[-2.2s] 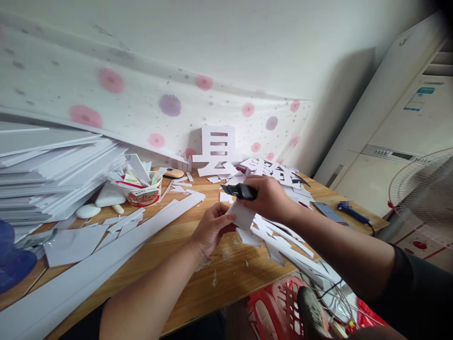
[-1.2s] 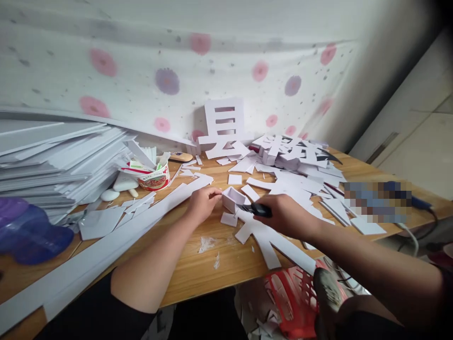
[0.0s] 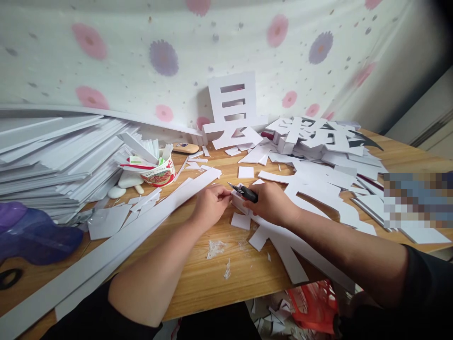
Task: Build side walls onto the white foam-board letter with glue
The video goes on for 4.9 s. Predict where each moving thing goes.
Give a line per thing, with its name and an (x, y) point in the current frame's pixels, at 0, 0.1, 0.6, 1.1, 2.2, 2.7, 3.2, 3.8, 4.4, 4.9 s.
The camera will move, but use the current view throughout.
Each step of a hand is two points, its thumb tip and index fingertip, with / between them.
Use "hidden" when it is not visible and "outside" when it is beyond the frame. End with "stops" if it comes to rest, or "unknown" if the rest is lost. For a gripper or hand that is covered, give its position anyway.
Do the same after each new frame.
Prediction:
left hand: (231, 196)/(233, 199) (231, 196)/(233, 198) (230, 195)/(231, 199) (228, 196)/(232, 199) (226, 197)/(227, 201) (229, 198)/(227, 203) (229, 196)/(226, 201) (233, 196)/(229, 199) (230, 196)/(227, 200) (228, 192)/(224, 195)

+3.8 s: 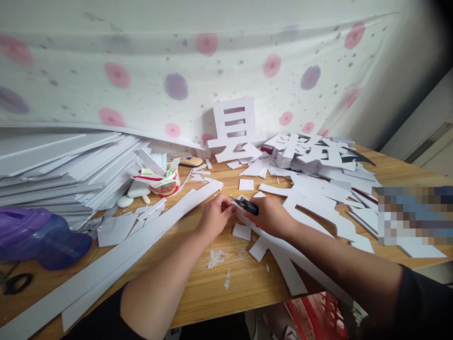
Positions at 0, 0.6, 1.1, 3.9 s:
black utility knife: (246, 205) (246, 205) (250, 203) (260, 303)
right hand: (241, 212)/(252, 220) (241, 212)/(252, 219) (246, 211)/(251, 214) outside

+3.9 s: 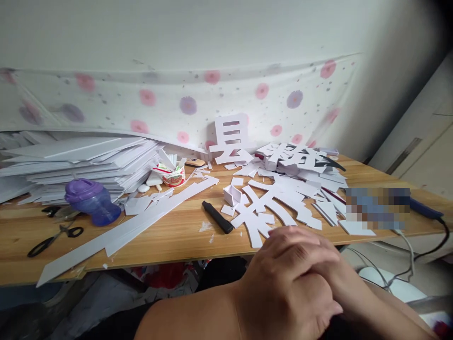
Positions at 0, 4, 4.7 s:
white foam-board letter with partial side walls: (258, 205) (260, 198) (253, 193)
left hand: (348, 312)/(338, 291) (233, 213)/(239, 201) (233, 217)/(236, 204)

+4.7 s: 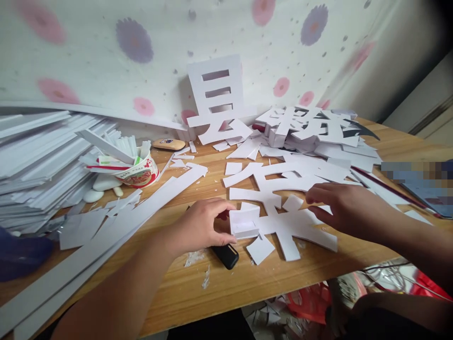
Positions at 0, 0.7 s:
white foam-board letter with partial side walls: (271, 206) (270, 194)
left hand: (236, 241)/(238, 214) (237, 245)/(230, 225)
right hand: (314, 208)/(308, 209) (255, 230)/(249, 214)

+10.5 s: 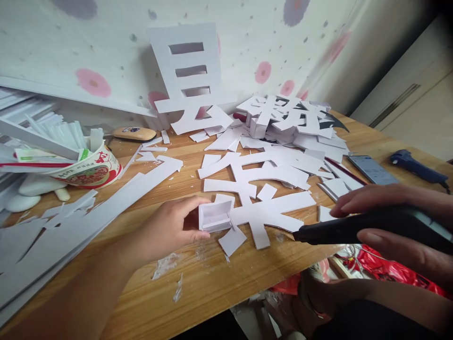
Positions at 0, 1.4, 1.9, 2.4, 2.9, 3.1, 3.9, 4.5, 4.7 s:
black utility knife: (372, 227) hidden (345, 275) (244, 221) (238, 224) (240, 228) (382, 233) (422, 276) outside
white foam-board letter with partial side walls: (248, 196) (245, 205) (244, 206) (243, 196) (240, 195) (242, 195) (255, 208) stops
left hand: (211, 235)/(216, 207) (206, 253)/(214, 213) (202, 243)/(209, 240) (201, 240)/(205, 246) (201, 239)/(207, 244) (199, 246)/(204, 245) (131, 192)/(129, 175) outside outside

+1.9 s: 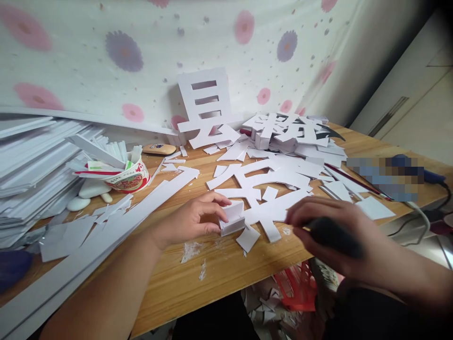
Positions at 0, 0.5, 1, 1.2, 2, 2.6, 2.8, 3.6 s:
black utility knife: (331, 236) (255, 210) (251, 212) (252, 215) (366, 214) (378, 228) (350, 309) (244, 215)
long white foam-board strip: hidden hidden hidden hidden (51, 269) outside hidden (175, 318)
left hand: (223, 227)/(228, 226) (221, 226)/(225, 230) (221, 226)/(226, 230) (220, 230)/(224, 230) (162, 193)/(159, 180) (252, 310)/(280, 280) outside (164, 313)/(163, 327)
right hand: (297, 235)/(297, 237) (252, 230)/(246, 224) (253, 234)/(245, 229) (254, 235)/(253, 237) (344, 229)/(332, 223) (364, 250)/(330, 220) (364, 308)/(349, 313) (260, 223)/(257, 224)

